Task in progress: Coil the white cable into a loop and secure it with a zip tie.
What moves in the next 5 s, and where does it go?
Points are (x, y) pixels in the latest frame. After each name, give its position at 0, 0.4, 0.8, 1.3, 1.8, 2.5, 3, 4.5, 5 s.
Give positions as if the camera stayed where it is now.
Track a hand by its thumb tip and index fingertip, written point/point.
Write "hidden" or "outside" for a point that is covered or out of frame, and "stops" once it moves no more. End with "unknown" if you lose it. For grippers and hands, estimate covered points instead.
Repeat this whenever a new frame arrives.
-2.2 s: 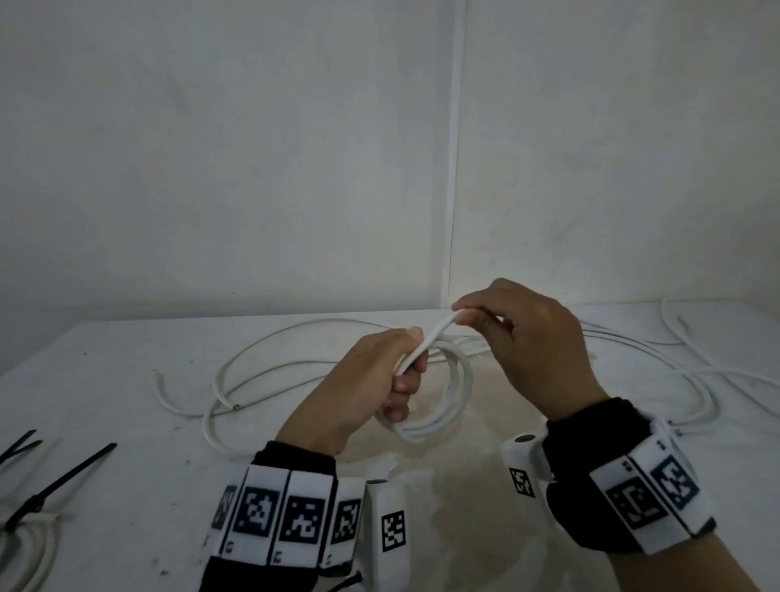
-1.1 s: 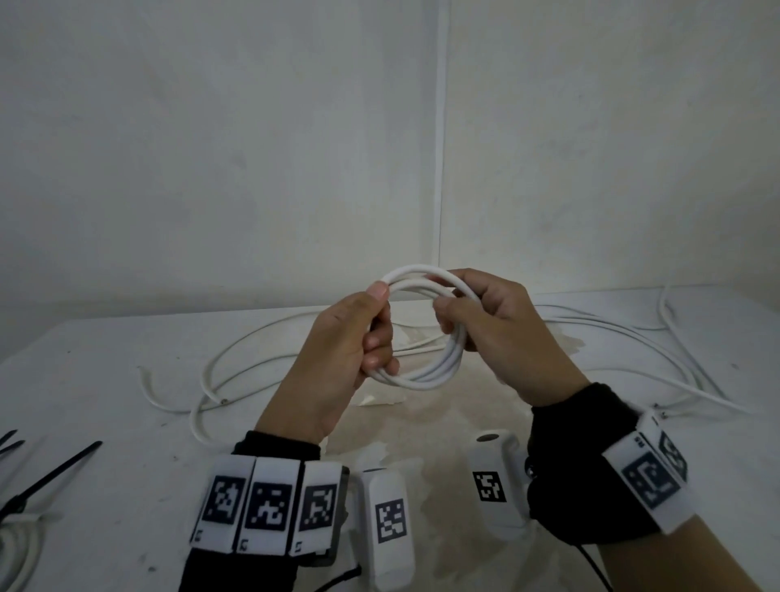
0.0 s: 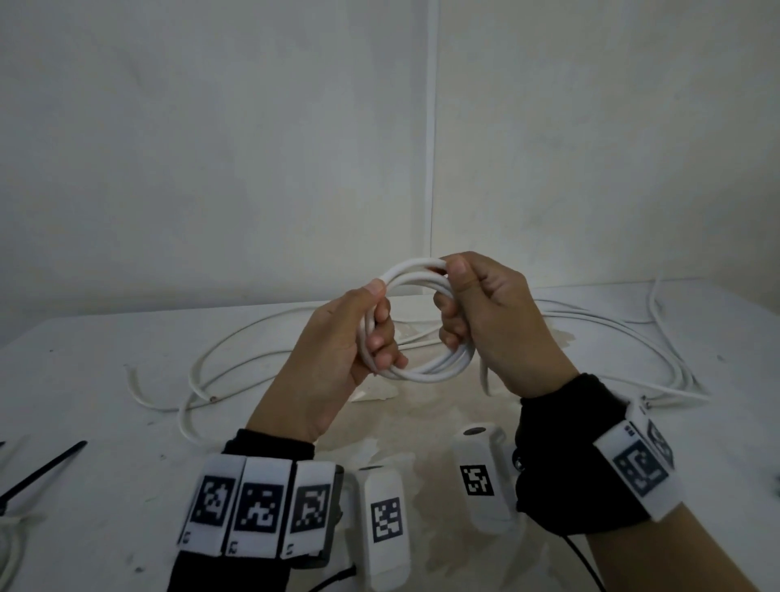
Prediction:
white cable: (417, 321) (402, 311) (231, 266) (174, 236) (207, 232) (237, 246) (322, 371) (367, 338) (378, 339)
left hand: (379, 280)/(388, 318) (352, 265)/(355, 301) (162, 234)/(164, 264) (81, 191)/(90, 227) (148, 190)/(156, 231) (244, 235)/(257, 275) (306, 281)/(314, 362) (306, 269)/(312, 326) (304, 273)/(320, 336)
right hand: (446, 258)/(424, 281) (445, 261)/(422, 287) (433, 301)/(438, 311) (369, 349)/(369, 355) (389, 339)/(386, 349) (332, 340)/(336, 358) (323, 325)/(318, 334) (393, 300)/(390, 302) (409, 291)/(407, 300)

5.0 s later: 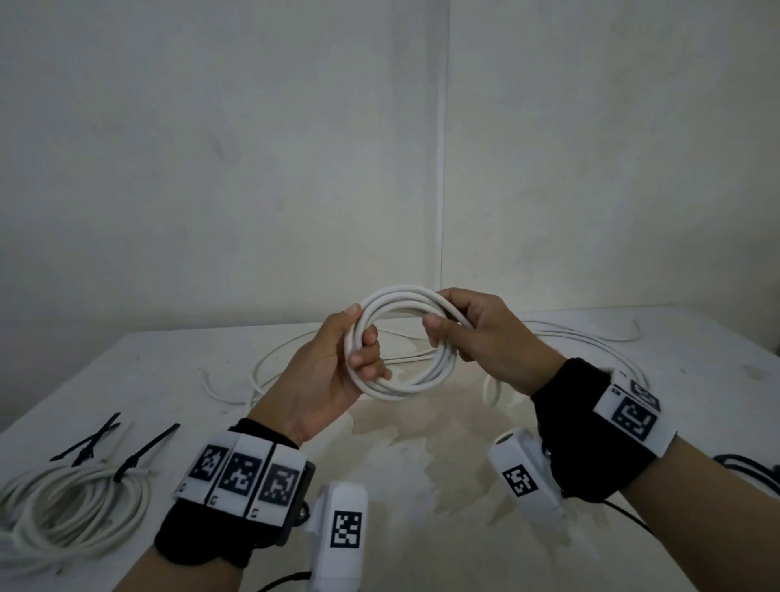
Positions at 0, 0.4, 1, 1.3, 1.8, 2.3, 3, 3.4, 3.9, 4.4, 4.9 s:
white cable: (402, 343) (402, 346) (267, 292) (264, 295) (339, 330) (401, 375) (391, 361) (394, 367) (400, 389) (398, 400) (417, 405)
left hand: (356, 301)/(369, 339) (356, 300)/(368, 338) (207, 261)/(228, 287) (222, 270)/(247, 294) (327, 314)/(345, 341) (368, 310)/(385, 359) (347, 313)/(356, 356) (355, 325)/(374, 366) (363, 317)/(374, 372) (359, 329)/(379, 384) (383, 339)/(399, 391)
right hand: (421, 314)/(420, 319) (419, 317)/(416, 327) (442, 337)/(438, 341) (368, 380)/(377, 388) (345, 358)/(345, 364) (374, 325)/(395, 319) (401, 333)/(407, 349) (406, 333)/(418, 349) (397, 344)/(416, 361) (397, 360)/(404, 360) (406, 314)/(418, 319)

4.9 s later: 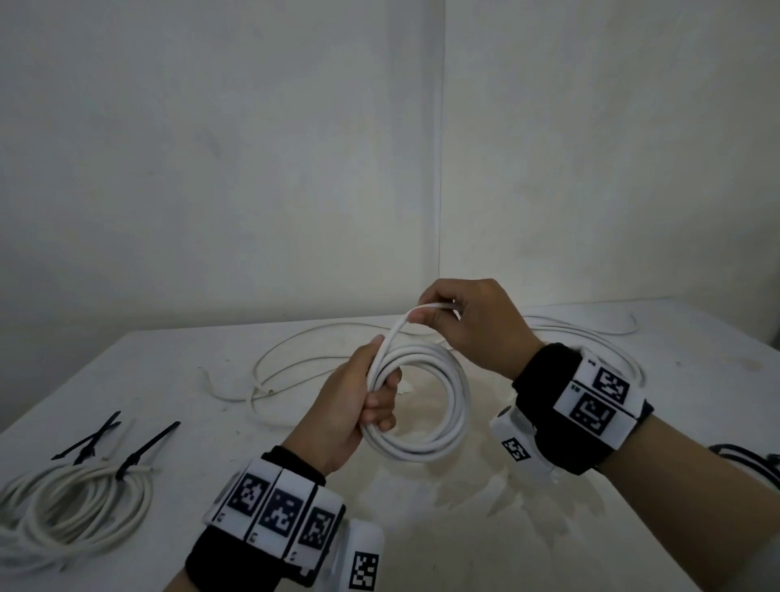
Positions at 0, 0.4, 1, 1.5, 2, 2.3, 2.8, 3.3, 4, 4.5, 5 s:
white cable: (417, 399) (417, 394) (401, 376) (398, 377) (405, 378) (408, 375) (404, 379) (389, 384) (405, 365) (406, 362) (417, 374)
left hand: (382, 334)/(398, 385) (402, 323)/(406, 376) (364, 319)/(369, 364) (364, 325)/(372, 368) (367, 323)/(376, 367) (369, 322)/(380, 364) (370, 328)/(380, 370) (353, 328)/(363, 368) (347, 324)/(385, 359) (348, 323)/(386, 361) (368, 327)/(398, 363)
right hand: (405, 309)/(417, 314) (421, 292)/(434, 296) (421, 313)/(421, 345) (406, 351)/(400, 352) (413, 352)/(394, 364) (404, 400)/(395, 349) (418, 377)/(414, 315) (437, 394)/(387, 343) (423, 330)/(413, 325) (424, 324)/(418, 324) (426, 334)/(419, 336)

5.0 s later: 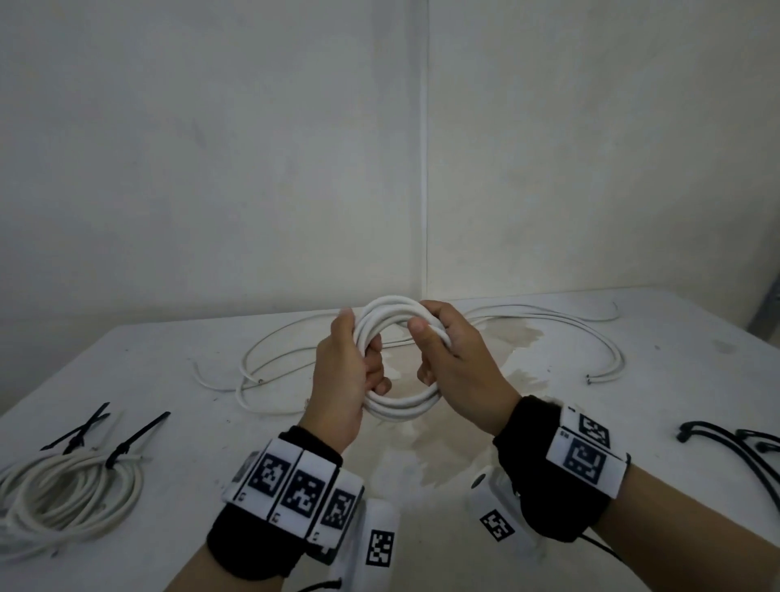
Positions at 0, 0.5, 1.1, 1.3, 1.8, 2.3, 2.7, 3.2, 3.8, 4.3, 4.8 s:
white cable: (401, 356) (403, 369) (410, 362) (418, 376) (402, 358) (429, 389) (423, 367) (440, 379) (450, 380) (486, 382) (567, 411)
left hand: (353, 312)/(382, 346) (363, 326)/(386, 356) (366, 315)/(406, 342) (384, 299)/(414, 360) (359, 305)/(373, 345) (411, 313)/(419, 371) (384, 313)/(400, 353) (445, 334)/(435, 362) (439, 337)/(440, 368) (473, 322)/(461, 356) (554, 350)/(541, 380)
right hand: (409, 317)/(403, 320) (399, 336)/(399, 332) (410, 308)/(403, 322) (402, 322)/(403, 342) (435, 300)/(422, 345) (420, 313)/(435, 349) (444, 300)/(424, 323) (439, 307)/(443, 335) (459, 305)/(445, 332) (491, 310)/(470, 313) (676, 376)/(673, 371)

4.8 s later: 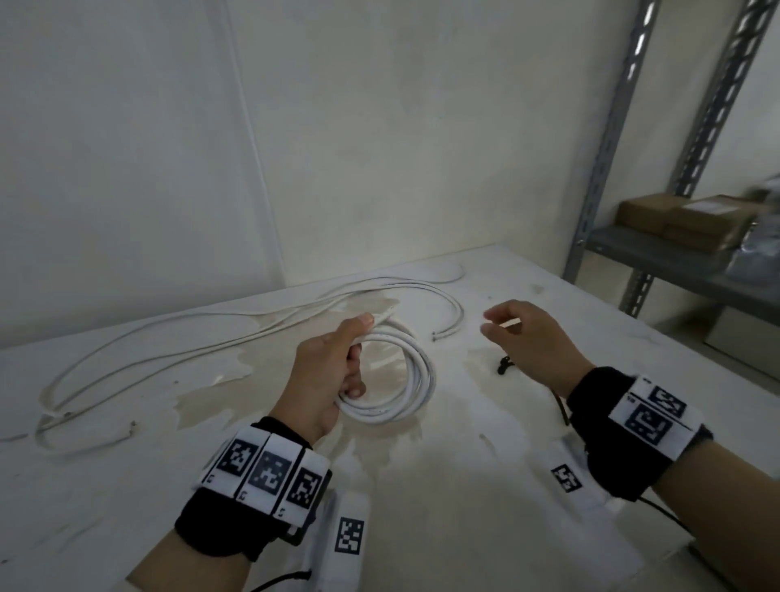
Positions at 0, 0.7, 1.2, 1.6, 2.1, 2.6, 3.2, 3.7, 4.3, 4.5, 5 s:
white cable: (385, 372) (387, 360) (305, 346) (278, 353) (276, 358) (278, 370) (279, 377) (255, 382) (247, 382) (249, 391) (263, 411)
black zip tie: (555, 393) (522, 357) (333, 353) (277, 343) (248, 349) (236, 330) (239, 340) (218, 343) (192, 329) (192, 342) (210, 339)
left hand: (371, 316)/(357, 348) (368, 306)/(356, 339) (284, 302)/(280, 343) (272, 315)/(269, 360) (248, 311)/(263, 317) (231, 308)/(273, 330) (237, 310)/(263, 342) (233, 316)/(246, 348) (227, 317)/(239, 343) (225, 325)/(230, 357) (258, 347)/(262, 370)
right hand: (481, 320)/(480, 317) (513, 363)/(512, 360) (355, 361)/(347, 356) (299, 354)/(304, 352) (285, 353)/(261, 360) (261, 338)/(258, 345) (260, 337)/(267, 360) (241, 327)/(244, 348) (226, 331)/(227, 347) (234, 287)/(232, 291) (241, 266)/(239, 294)

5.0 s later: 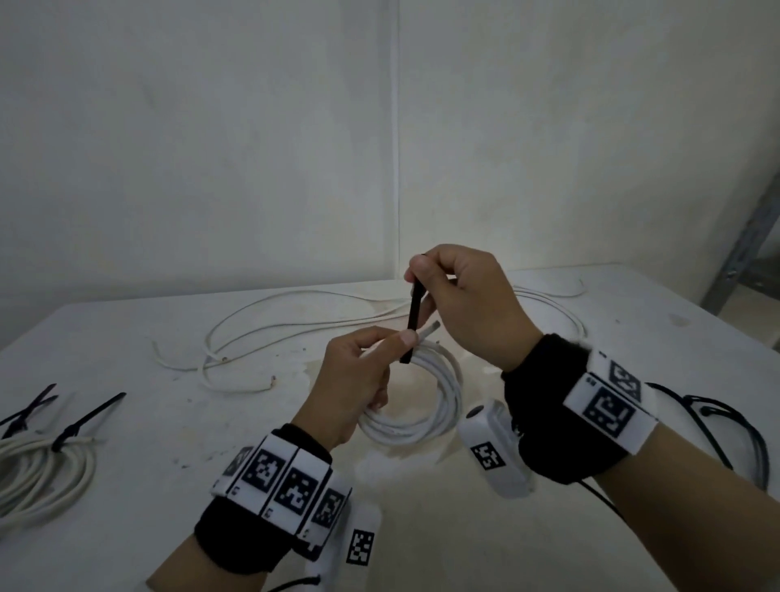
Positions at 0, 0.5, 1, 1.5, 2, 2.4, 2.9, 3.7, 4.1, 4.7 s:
white cable: (412, 393) (410, 393) (375, 381) (317, 375) (302, 370) (294, 387) (277, 388) (96, 471) (82, 485) hidden
black zip tie: (412, 320) (413, 298) (373, 291) (291, 296) (286, 292) (291, 304) (273, 320) (110, 399) (96, 427) hidden
left hand: (410, 333)/(418, 355) (408, 324)/(415, 349) (367, 304)/(371, 344) (297, 307)/(300, 344) (286, 299)/(306, 328) (289, 310)/(301, 338) (235, 378)/(245, 346) (42, 458)/(73, 427) (30, 459)/(46, 459) (205, 339)/(200, 344)
right hand: (413, 254)/(412, 281) (398, 281)/(410, 312) (355, 326)/(357, 308) (319, 343)/(313, 330) (304, 335)/(295, 322) (293, 347)/(308, 276) (285, 341)/(282, 316) (161, 389)/(192, 342) (214, 378)/(235, 348) (339, 320)/(351, 305)

